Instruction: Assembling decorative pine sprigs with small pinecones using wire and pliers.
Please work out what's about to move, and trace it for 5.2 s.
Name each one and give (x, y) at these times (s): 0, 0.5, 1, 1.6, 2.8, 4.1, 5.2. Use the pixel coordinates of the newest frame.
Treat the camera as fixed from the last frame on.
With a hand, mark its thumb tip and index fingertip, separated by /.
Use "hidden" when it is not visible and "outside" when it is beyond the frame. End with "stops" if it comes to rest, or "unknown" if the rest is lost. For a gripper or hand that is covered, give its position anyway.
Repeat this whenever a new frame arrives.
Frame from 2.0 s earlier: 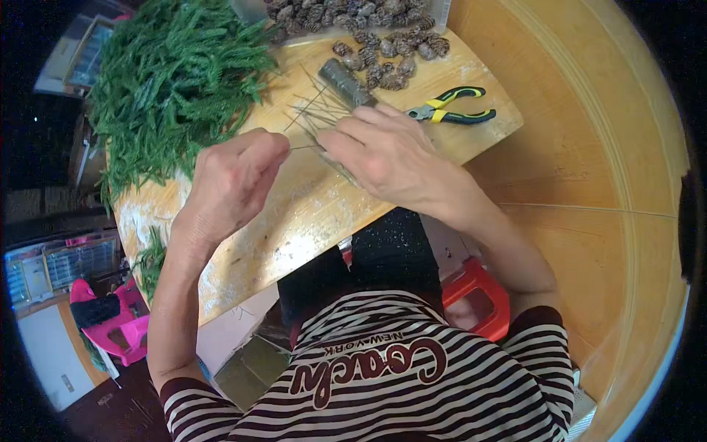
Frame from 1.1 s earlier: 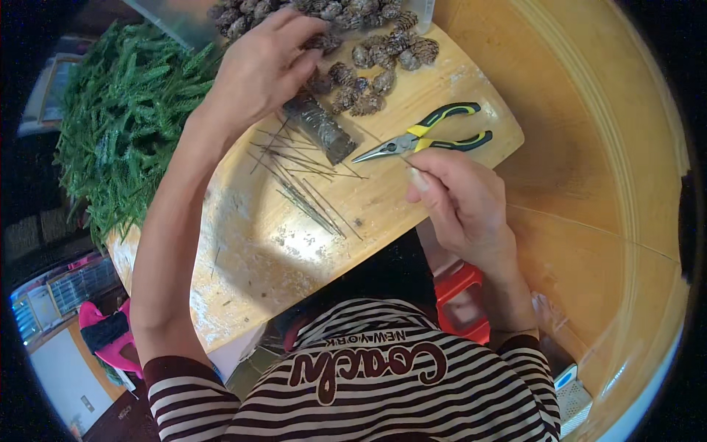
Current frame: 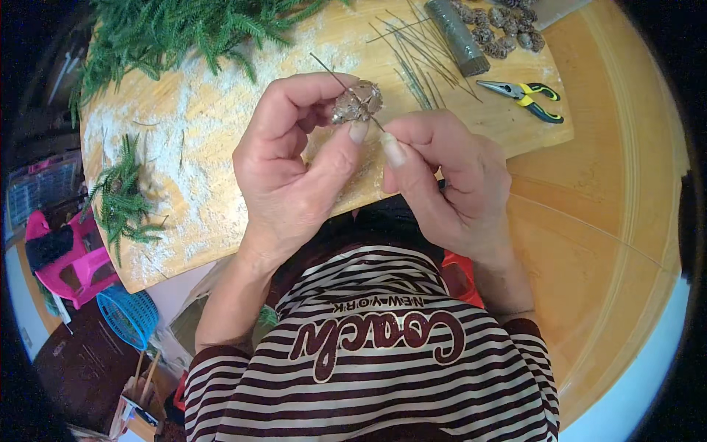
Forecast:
small brown pinecone: (358, 102) (343, 116) (348, 126) (353, 126) (369, 132) (399, 163) (411, 195)
thin wire piece: (353, 96) (347, 109) (346, 109) (344, 110) (355, 116) (399, 128) (427, 185)
left hand: (362, 127)/(342, 83) (346, 139)/(326, 104) (351, 143)/(333, 119) (354, 147)/(348, 106) (359, 143)/(366, 111) (393, 139)/(408, 142) (428, 206)/(399, 140)
right hand: (399, 144)/(391, 139) (385, 153)/(380, 146) (377, 153)/(374, 148) (378, 153)/(377, 151) (388, 156)/(390, 144) (446, 178)/(436, 160) (429, 175)/(447, 181)

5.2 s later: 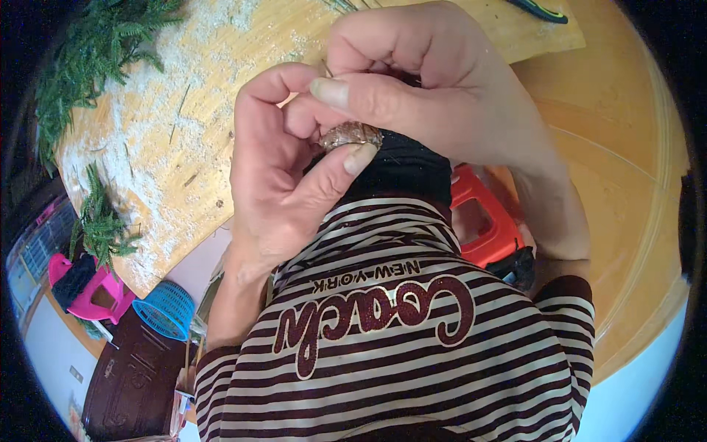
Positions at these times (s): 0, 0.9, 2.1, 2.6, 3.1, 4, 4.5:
small brown pinecone: (351, 137) (364, 161) (365, 169) (362, 164) (339, 145) (347, 170) (347, 188)
thin wire piece: (356, 119) (369, 139) (362, 157) (362, 151) (360, 136) (358, 151) (346, 160)
left hand: (372, 149)/(316, 70) (384, 198)/(298, 66) (407, 184)/(272, 54) (386, 188)/(251, 57) (334, 163)/(323, 85) (368, 173)/(323, 61) (356, 194)/(324, 65)
right hand: (334, 106)/(373, 107) (344, 111)/(399, 130) (338, 118)/(373, 120) (373, 100)/(413, 111) (371, 94)/(397, 112) (397, 192)/(441, 200) (394, 210)/(415, 206)

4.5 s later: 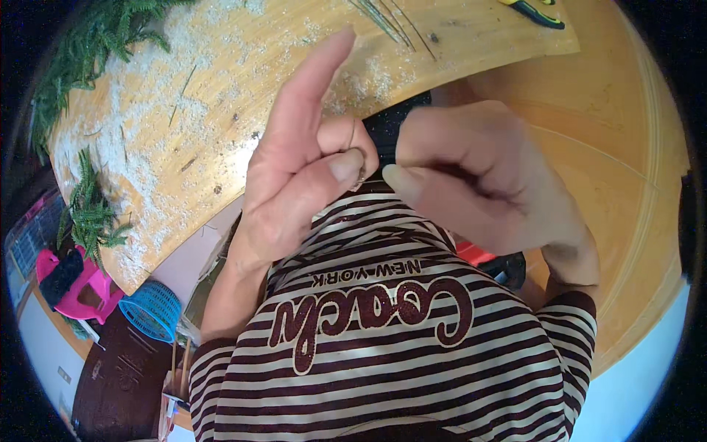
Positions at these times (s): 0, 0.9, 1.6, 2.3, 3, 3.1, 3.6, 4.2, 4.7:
small brown pinecone: (356, 172) (354, 155) (350, 132) (351, 127) (334, 130) (331, 133) (350, 137) (340, 168) (349, 171)
thin wire piece: (357, 144) (363, 101) (367, 100) (388, 78) (380, 102) (382, 109) (367, 100) (356, 149) (370, 173)
left hand: (369, 175)/(334, 54) (350, 141)/(327, 49) (356, 141)/(354, 122) (365, 134)/(360, 102) (346, 148)/(354, 122) (343, 150)/(352, 124) (356, 142)/(364, 127) (324, 166)/(357, 140) (351, 182)/(367, 169)
right hand: (405, 195)/(426, 190) (351, 186)/(343, 129) (372, 117)/(379, 123) (378, 110)/(394, 118) (358, 132)/(349, 108) (355, 132)/(352, 112) (356, 119)/(367, 116) (363, 157)/(349, 135) (397, 169)/(388, 159)

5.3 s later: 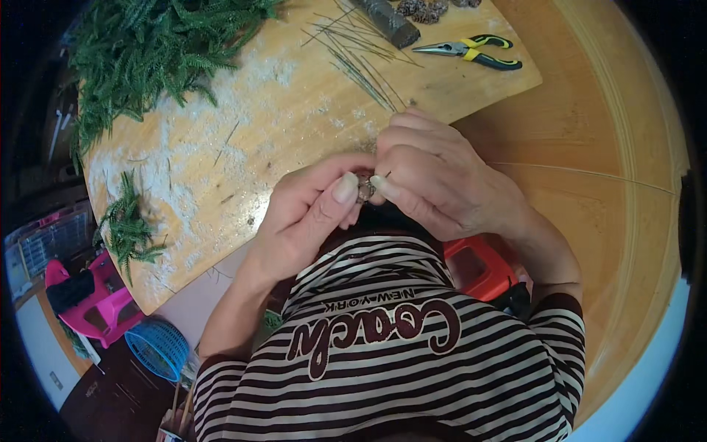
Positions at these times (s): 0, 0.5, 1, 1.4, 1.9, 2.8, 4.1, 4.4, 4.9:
small brown pinecone: (362, 188) (349, 178) (357, 184) (334, 142) (383, 121) (439, 106) (403, 106) (329, 130) (293, 149)
thin wire piece: (379, 181) (371, 161) (367, 165) (339, 112) (387, 105) (439, 81) (400, 81) (314, 106) (255, 134)
green pine sprig: hidden hidden hidden hidden hidden (213, 17) (200, 49) (218, 98) (217, 116)
left hand: (360, 196)/(363, 163) (356, 187)/(349, 165) (358, 192)/(353, 178) (341, 156)/(314, 132) (345, 158)/(338, 125) (197, 24)/(212, 3) (161, 55)/(184, 50) (150, 113)/(183, 100) (203, 145)/(210, 129)
right hand: (385, 181)/(400, 181) (393, 173)/(401, 180) (368, 161)/(400, 171) (364, 145)/(352, 133) (387, 123)/(373, 112) (443, 97)/(430, 89) (406, 110)/(393, 89) (332, 151)/(314, 105) (290, 155)/(273, 137)

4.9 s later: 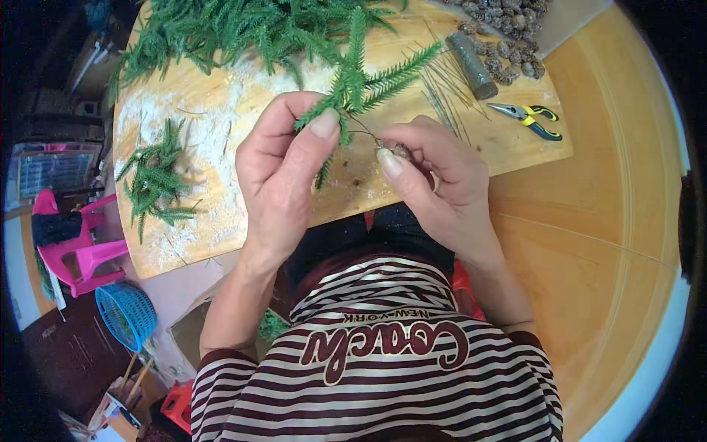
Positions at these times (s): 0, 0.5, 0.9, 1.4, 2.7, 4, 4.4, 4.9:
small brown pinecone: (394, 155) (387, 147) (388, 166) hidden (404, 204) hidden hidden (359, 213)
thin wire piece: (362, 128) (368, 128) hidden hidden (400, 160) hidden (377, 166) (387, 180)
green pine sprig: (349, 97) (363, 110) (370, 129) (391, 134) (414, 176) (380, 181) (384, 164) (390, 197)
left hand: (326, 117)/(335, 105) (350, 143)/(355, 137) (352, 164)/(358, 153) (379, 158)/(372, 141) (395, 175)/(399, 162) (372, 181)/(366, 164) (370, 179)/(364, 163) (381, 199)/(376, 181)
right hand: (390, 159)/(379, 138) (383, 151)/(372, 122) (391, 166)/(382, 112) (400, 178)/(398, 123) (414, 148)/(424, 154) (390, 172)/(400, 158) (418, 159)/(417, 142) (419, 186)/(404, 169)

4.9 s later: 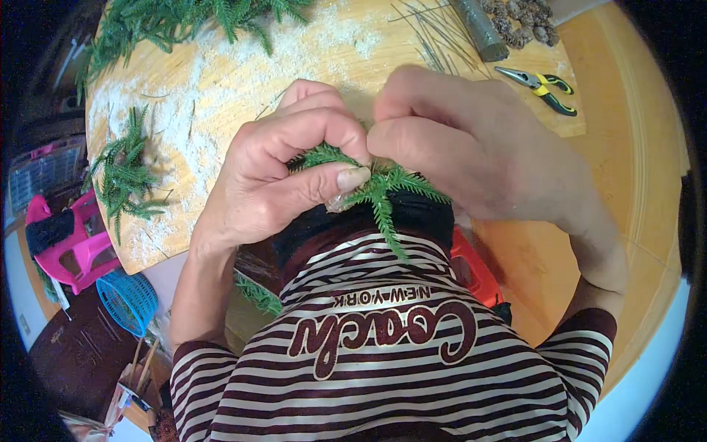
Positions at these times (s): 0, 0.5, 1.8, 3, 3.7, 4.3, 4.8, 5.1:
small brown pinecone: (338, 202) hidden (356, 199) (362, 213) (386, 205) (395, 198) (396, 182) (398, 185)
thin wire piece: (372, 161) (376, 163) (385, 159) (385, 164) (408, 147) (413, 140) (403, 139) (402, 143)
green pine sprig: (376, 182) (371, 180) (382, 181) (386, 186) (411, 182) (417, 192) (407, 197) (408, 199)
left hand: (364, 184)/(358, 162) (365, 181)/(360, 156) (372, 182)/(366, 161) (373, 181)/(375, 164) (401, 156)/(400, 156) (406, 142)/(409, 147) (394, 127)/(403, 124) (388, 127)/(398, 123)
right hand: (413, 168)/(393, 149) (411, 167)/(412, 152) (400, 169)/(411, 170) (414, 138)/(417, 128) (431, 149)/(439, 143) (433, 134)/(441, 129) (426, 149)/(428, 132) (430, 163)/(422, 129)

